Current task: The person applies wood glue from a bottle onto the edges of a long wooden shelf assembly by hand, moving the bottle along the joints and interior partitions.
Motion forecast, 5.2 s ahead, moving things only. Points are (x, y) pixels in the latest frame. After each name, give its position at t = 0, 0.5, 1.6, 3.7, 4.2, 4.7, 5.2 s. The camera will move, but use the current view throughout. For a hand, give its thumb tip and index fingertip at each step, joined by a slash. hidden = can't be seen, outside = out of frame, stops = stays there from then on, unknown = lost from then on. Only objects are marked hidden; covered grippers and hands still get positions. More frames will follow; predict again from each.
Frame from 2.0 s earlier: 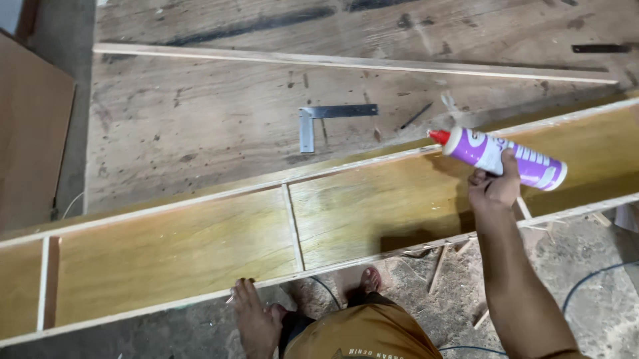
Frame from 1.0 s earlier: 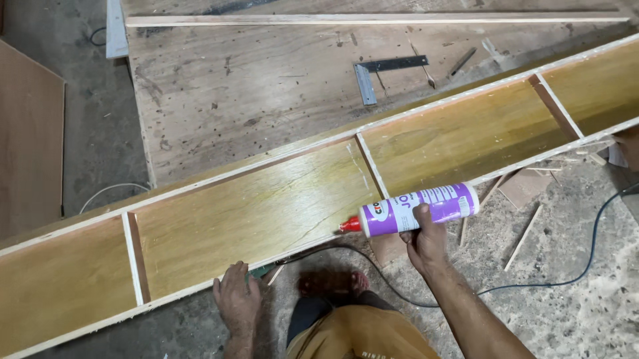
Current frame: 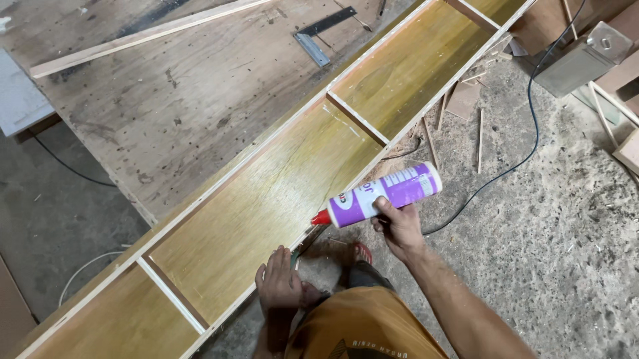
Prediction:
purple and white glue bottle with red nozzle: (380, 195) (364, 205) (386, 170) (453, 98) (525, 102) (428, 131) (198, 217)
right hand: (382, 200)/(384, 193) (345, 222)/(373, 195) (371, 181)/(396, 155) (437, 109)/(457, 99) (530, 90)/(525, 107) (424, 123)/(434, 124) (182, 240)/(202, 207)

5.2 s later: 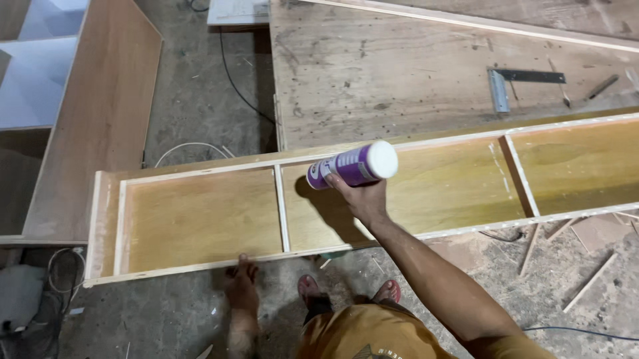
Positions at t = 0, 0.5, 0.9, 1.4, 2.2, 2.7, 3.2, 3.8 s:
purple and white glue bottle with red nozzle: (349, 167) (294, 150) (339, 144) (364, 137) (360, 139) (361, 141) (408, 137) (426, 131)
left hand: (241, 256)/(244, 272) (243, 259)/(245, 270) (246, 258)/(246, 261) (245, 262)/(241, 264) (251, 265)/(249, 267) (252, 262)/(248, 269) (230, 261)/(257, 255) (239, 270)/(249, 257)
right hand: (332, 176)/(353, 161) (287, 160)/(300, 151) (330, 157)/(343, 147) (346, 151)/(367, 138) (339, 151)/(360, 139) (339, 145)/(365, 134) (390, 145)/(406, 137) (403, 140)/(426, 134)

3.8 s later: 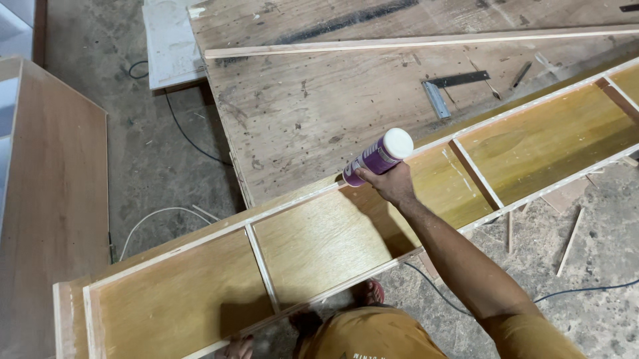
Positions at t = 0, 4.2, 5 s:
purple and white glue bottle with red nozzle: (376, 159) (472, 128) (410, 294)
left hand: (233, 338)/(242, 320) (229, 333)/(239, 338) (229, 335)/(238, 330)
right hand: (357, 173)/(378, 160) (455, 135)/(476, 133) (399, 296)/(420, 282)

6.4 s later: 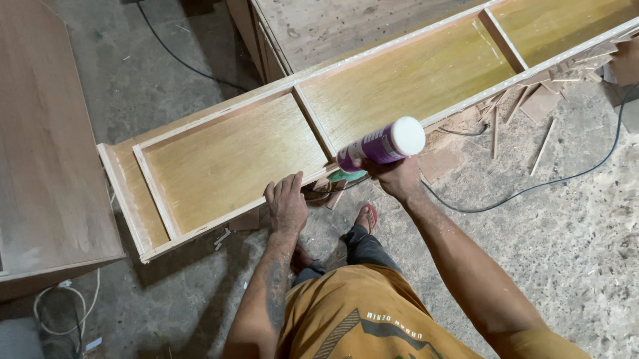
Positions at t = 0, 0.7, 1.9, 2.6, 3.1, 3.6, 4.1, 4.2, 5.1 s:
purple and white glue bottle with red nozzle: (378, 147) (384, 156) (448, 130) (488, 106) (524, 102) (524, 102) (376, 140) (372, 139) (330, 72)
left hand: (302, 195)/(301, 173) (303, 200)/(302, 173) (304, 201)/(301, 172) (304, 201)/(300, 172) (303, 201)/(300, 172) (303, 200)/(299, 172) (289, 216)/(276, 184) stops
right hand: (359, 158)/(373, 165) (363, 159)/(378, 165) (427, 130)/(437, 144) (472, 100)/(490, 110) (506, 95)/(526, 107) (509, 92)/(524, 108) (362, 142)/(374, 155) (354, 142)/(365, 155) (312, 77)/(326, 86)

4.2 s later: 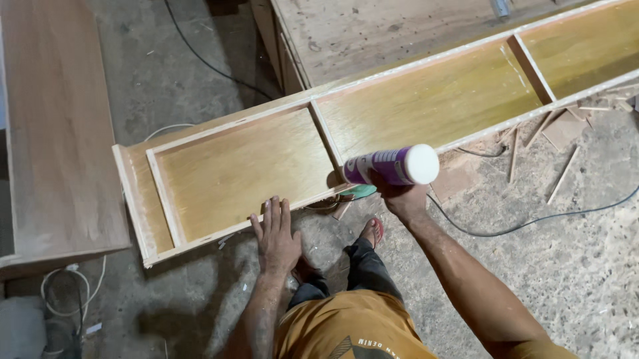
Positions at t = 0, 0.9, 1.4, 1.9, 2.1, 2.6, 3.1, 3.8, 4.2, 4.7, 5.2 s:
purple and white glue bottle with red nozzle: (387, 168) (350, 95) (342, 75) (367, 121) (374, 136) (392, 165) (443, 198) (222, 246) (177, 265) (199, 258) (183, 232)
left hand: (297, 233)/(285, 200) (297, 236)/(285, 200) (298, 235)/(286, 199) (299, 234)/(285, 197) (299, 234)/(286, 198) (300, 235)/(287, 198) (232, 247)/(209, 232) (156, 254)/(159, 247) (171, 249)/(174, 240) stops
right hand: (368, 169)/(379, 183) (332, 98)/(345, 108) (328, 79)/(338, 89) (351, 129)/(367, 120) (353, 139)/(369, 149) (370, 164)/(383, 181) (445, 190)/(437, 193) (204, 250)/(218, 260) (153, 269)/(172, 277) (182, 261)/(192, 253) (169, 239)/(179, 226)

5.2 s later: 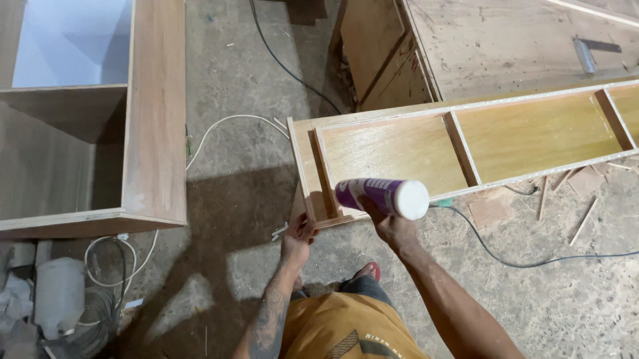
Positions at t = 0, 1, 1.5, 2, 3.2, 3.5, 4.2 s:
purple and white glue bottle with red nozzle: (378, 196) (635, 156) (502, 139) (463, 148) (438, 160) (410, 188) (385, 194)
left hand: (316, 218)/(308, 213) (305, 225)/(302, 220) (323, 249)/(314, 244) (356, 257)/(349, 254) (365, 239)/(355, 235) (327, 235)/(314, 231) (310, 229)/(303, 222)
right hand: (363, 201)/(374, 191) (591, 176)/outside (482, 151)/(495, 127) (450, 166)/(458, 147) (431, 183)/(438, 174) (403, 195)/(408, 185) (373, 204)/(372, 193)

